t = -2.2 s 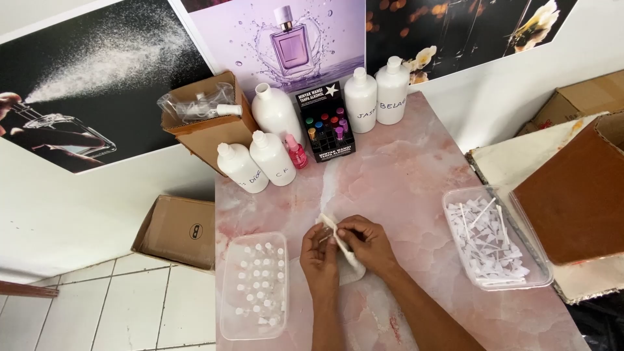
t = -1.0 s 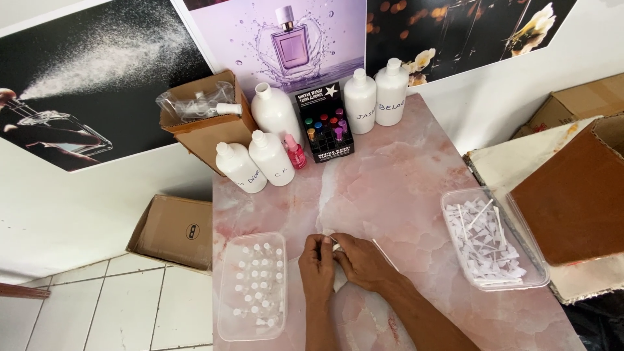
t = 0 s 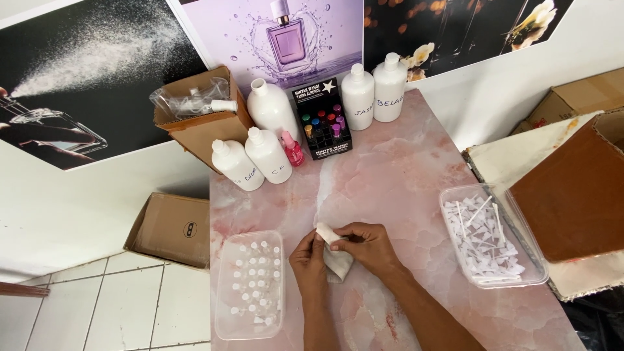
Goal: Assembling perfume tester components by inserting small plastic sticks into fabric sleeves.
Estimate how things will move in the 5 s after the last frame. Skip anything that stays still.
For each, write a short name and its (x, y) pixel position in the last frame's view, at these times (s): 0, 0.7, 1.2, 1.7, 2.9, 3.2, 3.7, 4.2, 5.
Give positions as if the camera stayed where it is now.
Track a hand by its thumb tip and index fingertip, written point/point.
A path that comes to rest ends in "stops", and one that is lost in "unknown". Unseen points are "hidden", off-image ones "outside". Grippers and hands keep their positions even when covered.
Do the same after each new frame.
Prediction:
small off-white cloth: (335, 253) (339, 252) (347, 254) (342, 254) (338, 247) (323, 238) (328, 239) (346, 253) (338, 257)
small clear glass vial: (319, 239) (324, 235) (332, 237) (327, 240) hidden hidden hidden (327, 243) hidden
left hand: (321, 234)/(323, 226) (326, 236)/(324, 223) (341, 241)/(337, 227) (334, 236)/(329, 236) (333, 238)/(324, 228) (330, 236)/(318, 225) (334, 239)/(327, 226) (331, 239)/(333, 232) (321, 244)/(324, 238)
right hand: (330, 246)/(332, 234) (335, 233)/(331, 226) (341, 227)/(337, 225) (338, 228)/(334, 223) (330, 237)/(321, 228) (331, 240)/(317, 230) (337, 242)/(325, 226) (340, 232)/(343, 247) (331, 239)/(330, 249)

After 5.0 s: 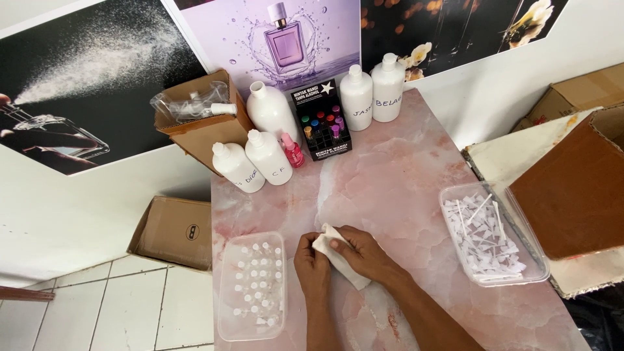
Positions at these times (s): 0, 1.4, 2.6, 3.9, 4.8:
left hand: (322, 244)/(325, 239) (331, 242)/(336, 242) (329, 241)/(331, 242) (322, 235)/(326, 239) (338, 250)/(337, 235)
right hand: (331, 240)/(331, 249) (335, 243)/(328, 238) (338, 237)/(328, 232) (334, 250)/(322, 236) (338, 240)/(335, 237)

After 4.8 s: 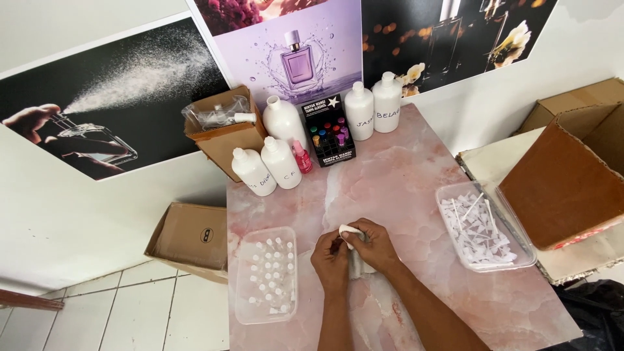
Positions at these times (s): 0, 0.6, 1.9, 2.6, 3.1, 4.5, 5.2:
small off-white cloth: (354, 248) (355, 250) (352, 249) (341, 227) (349, 221) (344, 231) (346, 221)
small clear glass vial: (338, 241) (334, 233) (330, 238) (335, 231) (338, 225) stops
left hand: (344, 243)/(343, 229) (326, 239)/(331, 226) (324, 231)/(331, 248) (324, 223)/(330, 238) (334, 234)/(339, 214) (337, 226)/(332, 217) (338, 225)/(334, 221)
right hand: (344, 234)/(342, 232) (356, 230)/(345, 226) (353, 239)/(345, 216) (340, 261)/(335, 235) (356, 218)/(348, 225) (345, 230)/(351, 228) (349, 221)/(347, 219)

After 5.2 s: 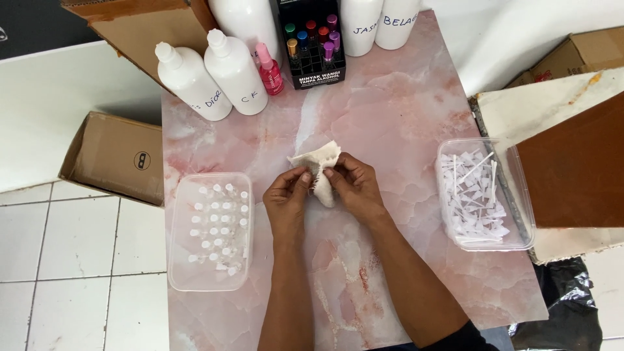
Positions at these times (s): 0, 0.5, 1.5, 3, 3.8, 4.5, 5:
small off-white cloth: (321, 169) (320, 181) (313, 165) (314, 169) (328, 177) (324, 193) (324, 193)
small clear glass vial: (311, 172) (310, 181) (316, 174) (312, 177) (287, 171) (313, 172) (317, 190)
left hand: (309, 174)/(305, 167) (313, 181)/(311, 175) (314, 178)/(309, 166) (312, 175)/(303, 168) (279, 175)/(275, 171) (303, 175)/(304, 161) (300, 181)/(301, 173)
right hand: (325, 169)/(322, 166) (318, 182)/(316, 177) (318, 177)/(316, 164) (312, 182)/(308, 173) (334, 168)/(336, 159) (319, 177)/(313, 162) (322, 199)/(317, 186)

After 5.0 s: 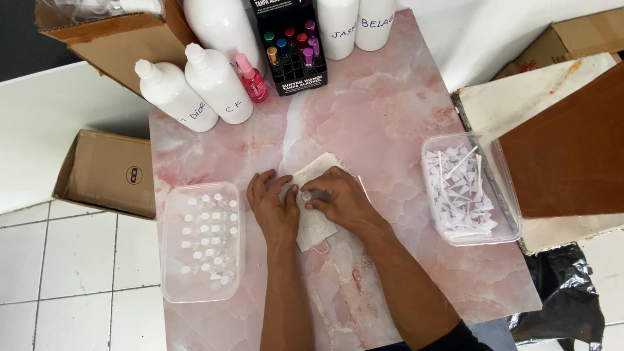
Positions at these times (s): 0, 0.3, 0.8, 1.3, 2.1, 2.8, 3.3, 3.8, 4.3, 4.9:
small clear glass vial: (307, 195) (321, 179) (307, 188) (322, 178) (315, 180) (315, 182) (319, 174) (309, 186) stops
right hand: (312, 204)/(306, 191) (321, 182)/(315, 171) (309, 191)/(303, 183) (321, 178)/(321, 169) (314, 182)/(309, 177) (313, 183)/(313, 173) (318, 177)/(311, 164) (306, 191)/(305, 179) stops

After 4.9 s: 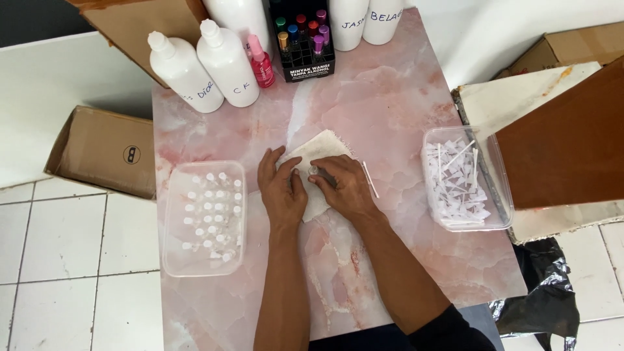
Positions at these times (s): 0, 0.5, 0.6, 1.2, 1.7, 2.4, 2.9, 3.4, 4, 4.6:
small clear glass vial: (313, 171) (311, 170) (306, 175) (306, 172) (306, 172) (303, 173) (298, 168) (301, 161) stops
white cotton swab stick: (371, 179) (371, 179) (366, 181) (344, 162) (339, 163) (326, 171) (323, 164) (324, 156) stops
left hand: (294, 171)/(299, 159) (322, 182)/(306, 163) (316, 179)/(309, 167) (310, 175)/(310, 161) (308, 175)/(310, 160) (315, 175)/(310, 164) (307, 173)/(301, 159) (307, 166)/(304, 153) stops
right hand: (312, 175)/(310, 163) (367, 194)/(374, 182) (375, 194)/(375, 190) (362, 157)/(353, 156) (357, 156)/(348, 158) (341, 168)/(335, 169) (339, 162)/(333, 163) (338, 158)/(331, 157) stops

